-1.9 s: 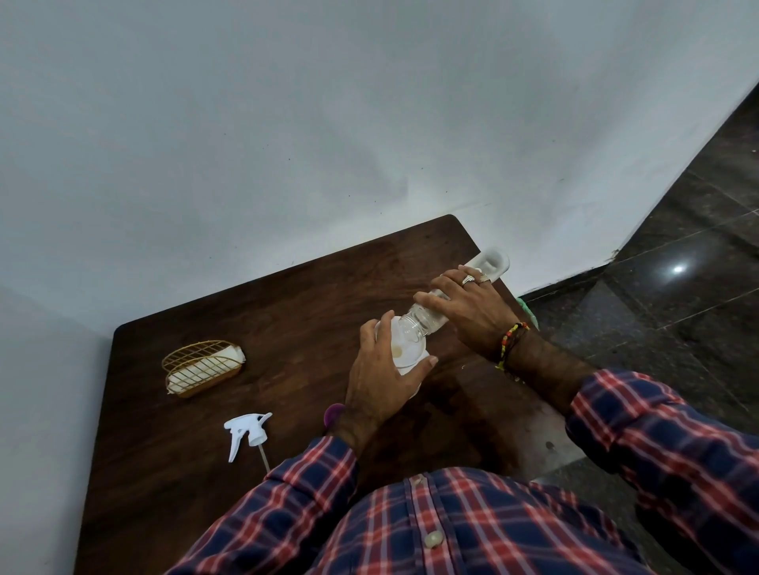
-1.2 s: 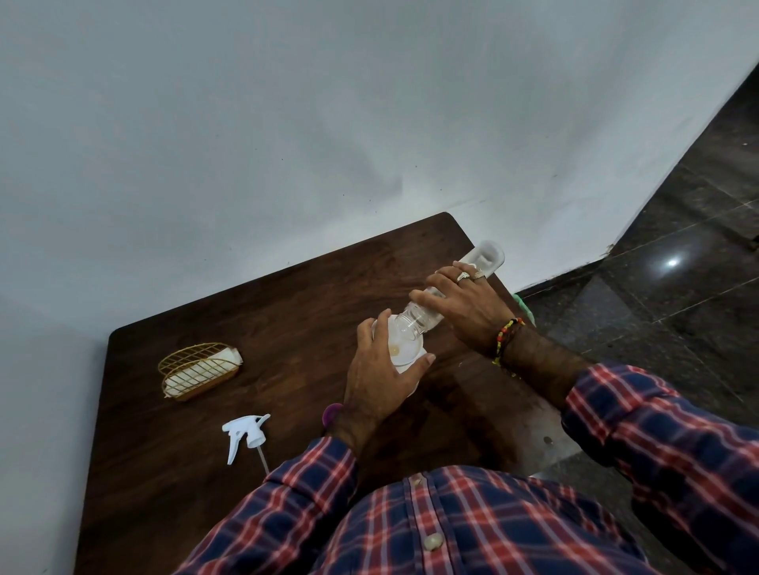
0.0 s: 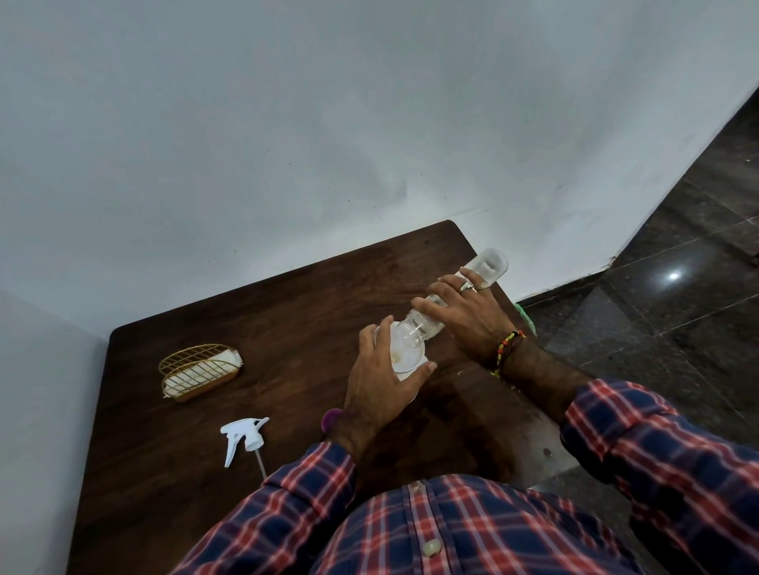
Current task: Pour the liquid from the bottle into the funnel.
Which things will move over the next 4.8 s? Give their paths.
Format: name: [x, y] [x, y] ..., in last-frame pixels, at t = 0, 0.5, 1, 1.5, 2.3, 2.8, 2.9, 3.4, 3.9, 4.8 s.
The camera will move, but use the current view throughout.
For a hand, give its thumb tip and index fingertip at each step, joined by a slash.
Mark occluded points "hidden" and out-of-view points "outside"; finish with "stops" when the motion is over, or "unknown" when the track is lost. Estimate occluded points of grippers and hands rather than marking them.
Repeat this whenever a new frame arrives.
clear plastic bottle: [455, 293] [455, 294] [456, 294] [456, 293] [470, 328] [476, 341] [470, 343] [472, 354] [474, 324] [474, 308]
left hand: [435, 362]/[391, 314] [435, 361]/[391, 314] [435, 361]/[388, 314] [436, 363]/[390, 315] [435, 369]/[383, 311] [418, 382]/[368, 333] [410, 389]/[354, 339] [405, 400]/[352, 345] [414, 367]/[370, 326] [414, 364]/[372, 326]
right hand: [447, 317]/[424, 303] [452, 318]/[423, 301] [448, 313]/[422, 300] [446, 312]/[421, 299] [461, 320]/[474, 300] [455, 347]/[470, 310] [453, 358]/[460, 316] [458, 364]/[455, 322] [462, 344]/[438, 310] [465, 330]/[437, 303]

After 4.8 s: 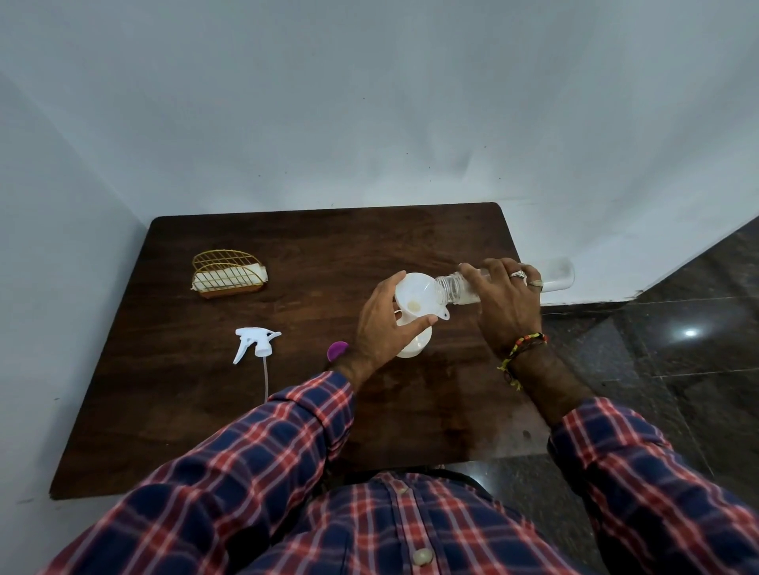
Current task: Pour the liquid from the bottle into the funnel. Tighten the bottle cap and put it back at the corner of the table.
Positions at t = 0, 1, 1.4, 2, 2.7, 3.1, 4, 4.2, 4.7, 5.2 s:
clear plastic bottle: [504, 281] [487, 348] [436, 380] [340, 358] [343, 322] [340, 328] [300, 349] [302, 346] [308, 335] [318, 323]
purple bottle cap: [337, 351] [337, 351] [342, 364] [313, 312] [262, 274] [253, 282] [238, 301] [245, 294] [262, 271] [275, 260]
left hand: [433, 316]/[403, 272] [350, 327]/[339, 305] [347, 374]/[344, 346] [326, 319]/[307, 301] [289, 255]/[260, 268] [278, 260]/[258, 265] [255, 324]/[249, 271] [259, 307]/[248, 276] [264, 292]/[259, 259] [265, 277]/[260, 252]
right hand: [488, 300]/[470, 267] [468, 339]/[502, 328] [418, 376]/[450, 354] [318, 356]/[339, 319] [296, 304]/[322, 271] [306, 309]/[318, 276] [259, 345]/[276, 296] [261, 341]/[277, 294] [270, 319]/[289, 274] [278, 305]/[300, 262]

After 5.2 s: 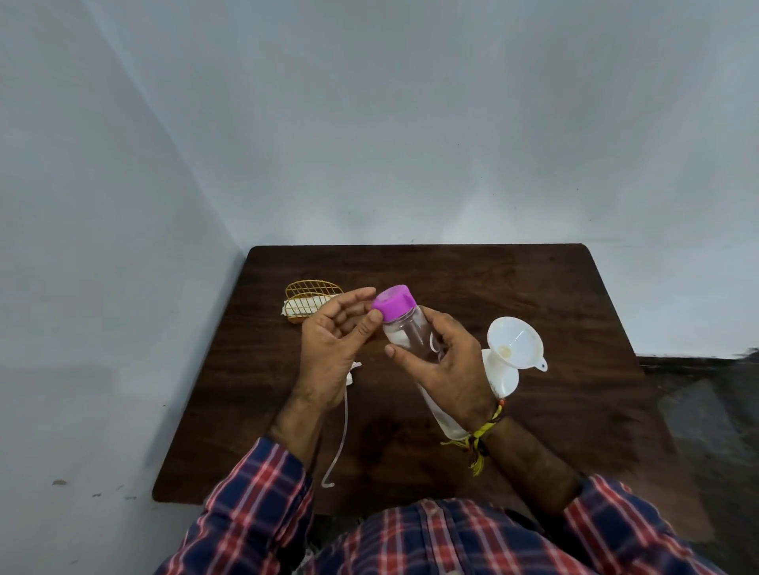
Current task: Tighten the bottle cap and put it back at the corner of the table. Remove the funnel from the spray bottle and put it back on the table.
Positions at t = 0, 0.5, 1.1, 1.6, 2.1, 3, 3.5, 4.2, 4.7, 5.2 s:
clear plastic bottle: [428, 366] [426, 361] [421, 351] [394, 360] [369, 282] [294, 235] stops
purple bottle cap: [394, 302] [394, 293] [378, 298] [377, 308] [361, 244] [284, 205] stops
left hand: [378, 316]/[370, 291] [379, 307]/[374, 286] [404, 295]/[381, 284] [396, 319]/[383, 286] [307, 367]/[274, 350] [327, 387]/[273, 353] [328, 387]/[271, 353] [378, 376]/[364, 351] [512, 384]/[487, 348] [512, 378]/[492, 351]
right hand: [388, 344]/[408, 303] [389, 337]/[407, 300] [384, 333]/[405, 294] [376, 347]/[383, 321] [347, 274]/[367, 253] [275, 230]/[296, 217] [301, 233]/[320, 220] [414, 326]/[418, 328] [535, 346]/[537, 340] [551, 340]/[545, 339]

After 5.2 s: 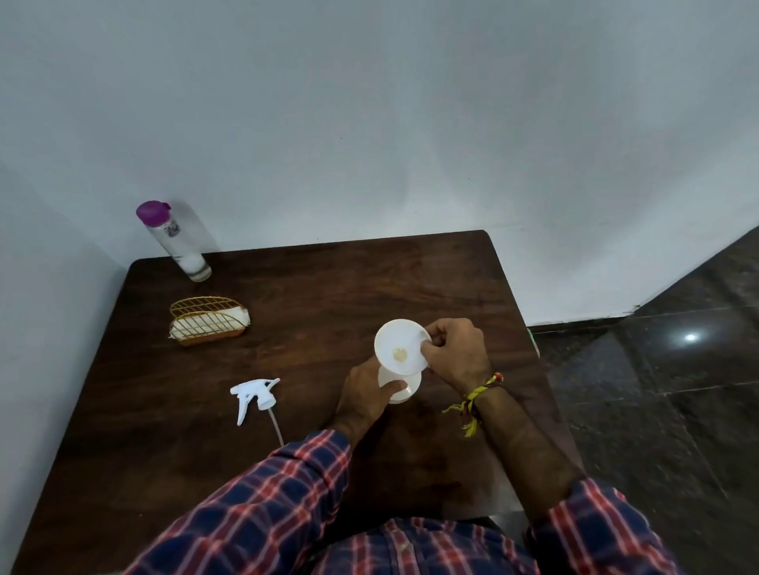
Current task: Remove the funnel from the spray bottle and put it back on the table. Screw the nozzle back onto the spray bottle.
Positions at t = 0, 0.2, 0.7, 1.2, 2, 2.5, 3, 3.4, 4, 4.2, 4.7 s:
white plastic funnel: [402, 347] [397, 346] [398, 320] [301, 312] [278, 270] stops
white spray nozzle with tube: [256, 394] [256, 394] [256, 394] [256, 394] [256, 394] [256, 394] [244, 401] [269, 300] [459, 229] [496, 231] [484, 271]
left hand: [405, 380]/[388, 355] [403, 382]/[383, 359] [364, 372]/[346, 340] [222, 366]/[206, 364] [231, 391]/[211, 379] [229, 386]/[214, 376] [201, 437]/[194, 426] [247, 408]/[251, 400] [366, 343]/[365, 336] [380, 334]/[380, 326] [394, 357]/[393, 347]
right hand: [428, 340]/[424, 339] [425, 340]/[417, 339] [419, 316]/[423, 310] [316, 308]/[323, 303] [288, 285]/[273, 263] [268, 325]/[271, 308] [251, 411]/[267, 385] [266, 324]/[273, 321] [438, 244]/[437, 243] [475, 244]/[471, 239] [470, 278]/[474, 262]

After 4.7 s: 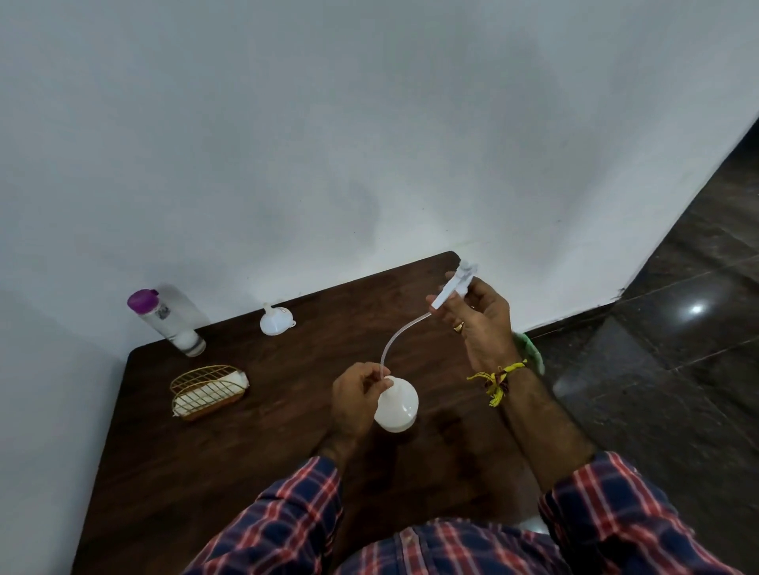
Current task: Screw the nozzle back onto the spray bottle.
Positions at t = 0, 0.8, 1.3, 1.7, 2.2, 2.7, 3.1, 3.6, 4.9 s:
white spray nozzle with tube: [457, 285] [390, 372] [392, 378] [386, 382] [381, 383] [395, 386] [396, 384] [412, 380] [392, 400]
left hand: [390, 381]/[387, 371] [395, 397]/[393, 383] [393, 397]/[389, 378] [390, 394]/[392, 385] [384, 395]/[391, 394] [402, 409]/[396, 389] [408, 413]/[396, 388] [409, 407]/[396, 398] [411, 430]/[399, 406]
right hand: [443, 292]/[444, 277] [388, 387]/[386, 370] [390, 392]/[380, 370] [386, 388]/[389, 374] [389, 387]/[389, 377] [394, 391]/[389, 382] [393, 395]/[388, 385] [410, 395]/[401, 386] [391, 412]/[396, 397]

